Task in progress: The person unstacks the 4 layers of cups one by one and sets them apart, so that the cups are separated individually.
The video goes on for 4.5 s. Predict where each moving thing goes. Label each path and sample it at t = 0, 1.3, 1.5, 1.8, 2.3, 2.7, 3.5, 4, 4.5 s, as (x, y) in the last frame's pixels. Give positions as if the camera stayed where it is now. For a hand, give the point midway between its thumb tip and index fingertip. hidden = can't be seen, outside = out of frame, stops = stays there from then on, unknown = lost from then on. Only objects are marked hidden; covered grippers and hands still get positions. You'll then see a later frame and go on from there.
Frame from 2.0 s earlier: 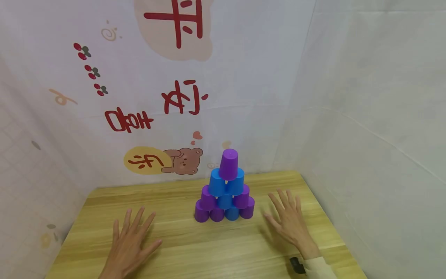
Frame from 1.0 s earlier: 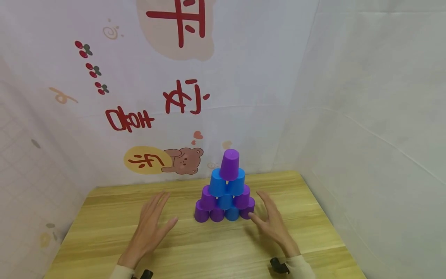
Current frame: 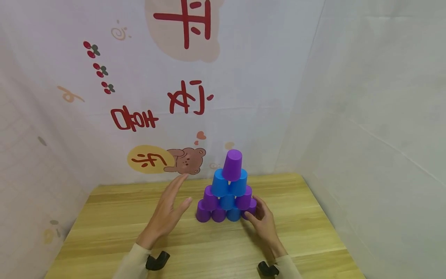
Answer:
purple plastic cup: (233, 165) (233, 165) (233, 165) (233, 165) (233, 165) (234, 164) (226, 163) (209, 167) (188, 173)
left hand: (187, 188) (209, 166) (216, 164) (226, 161) (234, 159) (235, 159) (227, 158) (207, 164) (186, 169)

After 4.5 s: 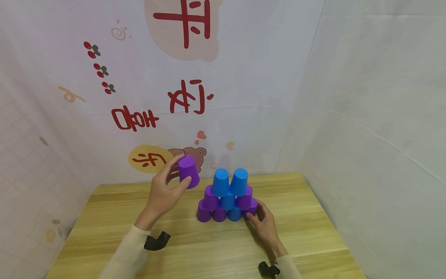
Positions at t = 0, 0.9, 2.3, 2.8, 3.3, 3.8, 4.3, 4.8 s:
purple plastic cup: (189, 172) (179, 187) (181, 204) stops
left hand: (186, 168) (177, 184) (181, 203) (182, 207) (182, 207) (182, 208) (182, 208) (182, 204)

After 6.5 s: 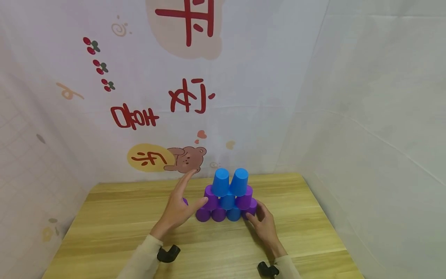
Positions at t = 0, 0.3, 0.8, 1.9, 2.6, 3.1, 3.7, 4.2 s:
blue plastic cup: (220, 182) (220, 182) (220, 182) (221, 181) (220, 180) (216, 179) (212, 180) (208, 181)
left hand: (200, 185) (206, 181) (216, 180) (224, 177) (222, 176) (218, 176) (213, 176) (208, 176)

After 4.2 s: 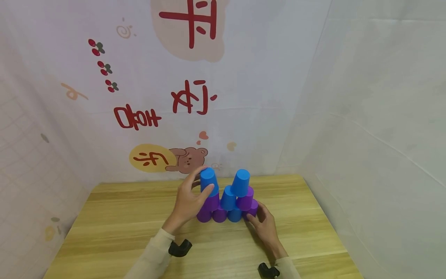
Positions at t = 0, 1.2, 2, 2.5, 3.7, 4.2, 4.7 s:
blue plastic cup: (209, 181) (193, 184) (183, 184) (173, 187) (166, 207) (167, 211) (167, 212)
left hand: (209, 177) (193, 179) (181, 178) (170, 182) (165, 204) (166, 208) (166, 209)

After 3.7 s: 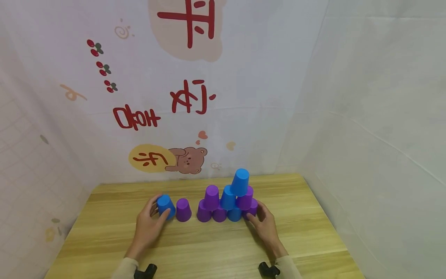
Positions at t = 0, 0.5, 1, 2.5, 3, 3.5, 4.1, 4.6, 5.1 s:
left hand: (164, 204) (166, 208) (166, 209) (187, 190) (199, 184) (207, 182) (220, 180) (238, 178) (249, 178)

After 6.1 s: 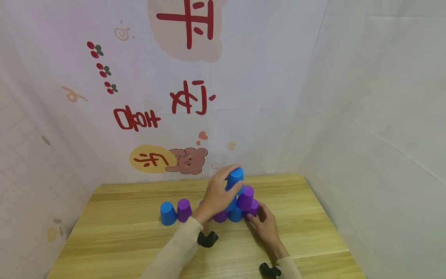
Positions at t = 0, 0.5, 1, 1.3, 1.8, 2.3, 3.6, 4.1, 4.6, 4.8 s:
blue plastic cup: (236, 180) (221, 179) (202, 179) (189, 179) (167, 182) (148, 190) (145, 212) (148, 215) stops
left hand: (242, 175) (225, 173) (203, 173) (189, 174) (165, 176) (146, 183) (143, 206) (148, 210) stops

